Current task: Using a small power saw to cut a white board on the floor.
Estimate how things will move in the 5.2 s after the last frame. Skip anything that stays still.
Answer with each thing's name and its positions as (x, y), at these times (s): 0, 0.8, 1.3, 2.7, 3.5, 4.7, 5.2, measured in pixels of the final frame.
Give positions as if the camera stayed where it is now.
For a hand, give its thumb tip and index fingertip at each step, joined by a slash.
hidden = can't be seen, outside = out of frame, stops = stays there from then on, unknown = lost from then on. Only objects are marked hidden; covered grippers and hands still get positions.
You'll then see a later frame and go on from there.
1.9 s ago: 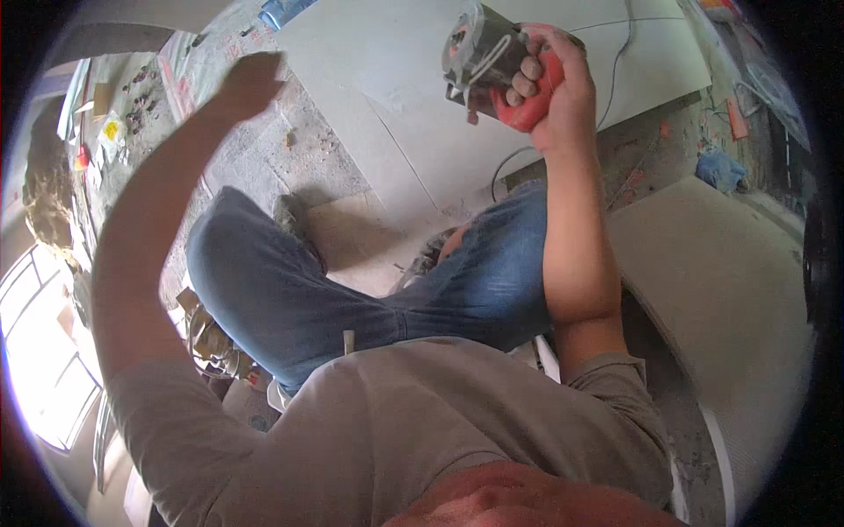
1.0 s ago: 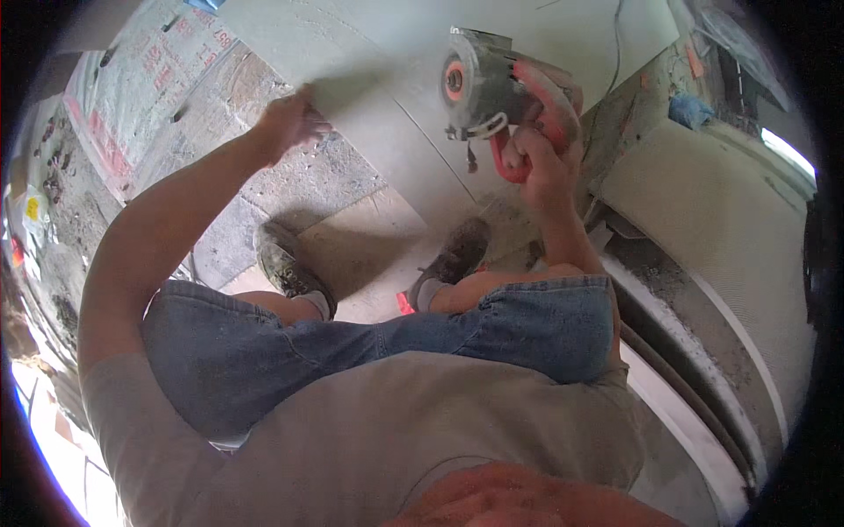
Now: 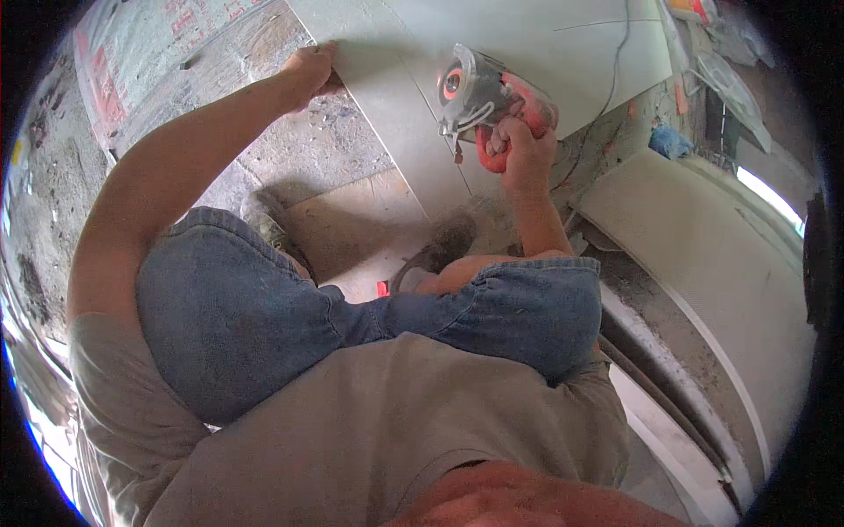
left hand: (335, 44)/(345, 59) (342, 48)/(355, 59) (352, 67)/(357, 61) (335, 44)/(347, 58) (337, 45)/(347, 59) (351, 43)/(361, 57) (336, 47)/(349, 57)
right hand: (506, 123)/(512, 116) (504, 124)/(512, 113) (503, 126)/(506, 100) (498, 127)/(509, 110) (495, 129)/(509, 115) (501, 135)/(512, 123) (495, 131)/(507, 117)

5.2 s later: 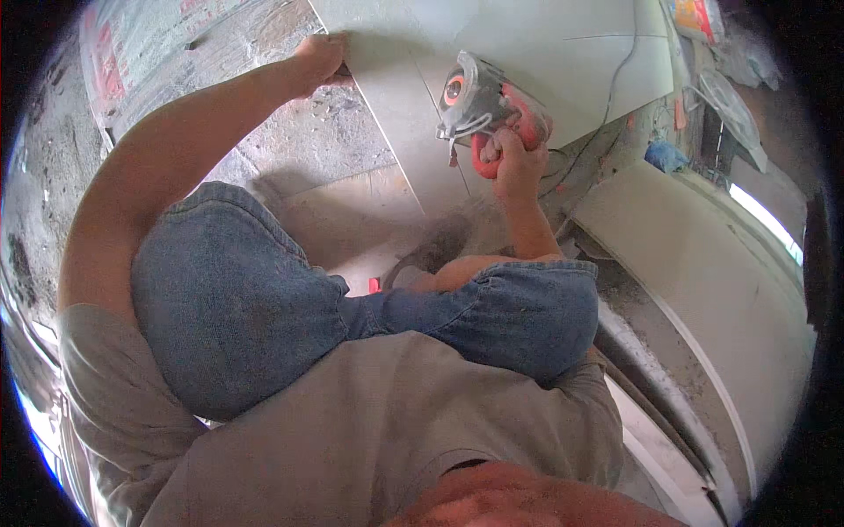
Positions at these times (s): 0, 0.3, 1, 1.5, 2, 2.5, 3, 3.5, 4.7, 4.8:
red and gray power saw: (491, 109) (491, 110) (488, 108) (500, 116) (594, 123) (638, 137) (664, 105) (608, 75) (595, 70) (595, 69)
left hand: (345, 38)/(357, 49) (345, 37)/(358, 50) (332, 35)/(339, 48) (366, 39)/(370, 53) (293, 49)/(293, 63) (130, 104)/(121, 114) (259, 32)/(250, 44) (339, 71)/(342, 88) (330, 120)/(338, 126) (331, 119)/(339, 127)
right hand: (499, 134)/(512, 120) (499, 133)/(512, 120) (495, 133)/(506, 121) (507, 144)/(516, 116) (613, 152)/(616, 130) (677, 155)/(668, 145) (698, 116)/(689, 102) (627, 92)/(632, 82) (613, 83)/(615, 74) (613, 83)/(614, 75)

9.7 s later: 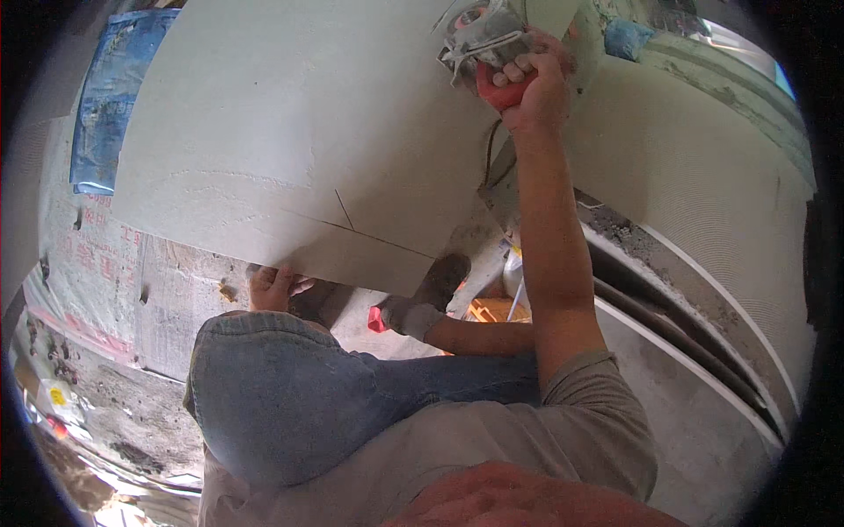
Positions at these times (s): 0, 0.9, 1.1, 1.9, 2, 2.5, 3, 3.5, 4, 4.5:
red and gray power saw: (497, 49) (492, 52) (493, 50) (489, 50) (489, 49) (486, 50) (484, 48) (483, 50) (481, 53) (480, 57)
right hand: (531, 59)/(532, 37) (526, 59)/(528, 40) (526, 57)/(528, 40) (522, 56)/(523, 37) (521, 56)/(522, 37) (520, 54)/(521, 36) (519, 54)/(519, 37) (517, 54)/(517, 38) (516, 60)/(516, 38) (514, 62)/(512, 41)

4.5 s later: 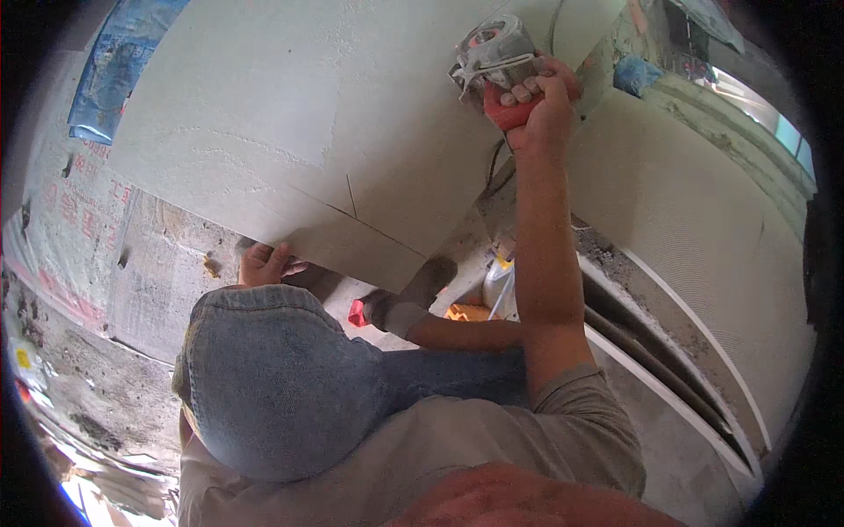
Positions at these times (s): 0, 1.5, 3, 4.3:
red and gray power saw: (506, 70) (496, 72) (491, 82) (481, 89)
right hand: (538, 81)/(539, 60) (531, 82)/(532, 63) (522, 95)/(523, 71) (515, 104)/(516, 80)

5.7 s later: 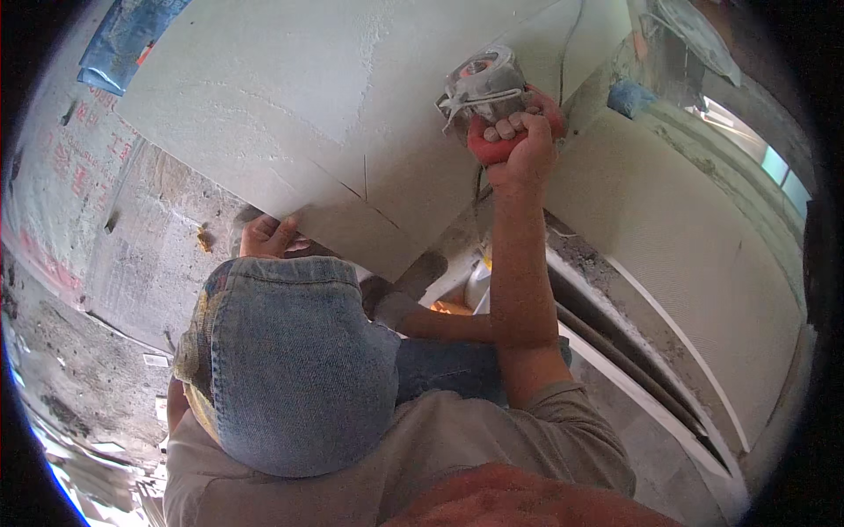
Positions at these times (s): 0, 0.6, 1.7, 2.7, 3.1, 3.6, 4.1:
red and gray power saw: (494, 101) (488, 103) (482, 111) (476, 119) (472, 123) (468, 124) (466, 120)
right hand: (521, 118)/(530, 93) (520, 118)/(522, 99) (506, 127)/(517, 100) (501, 137)/(507, 107) (497, 141)/(505, 108) (493, 141)/(501, 130) (490, 142)/(499, 118)

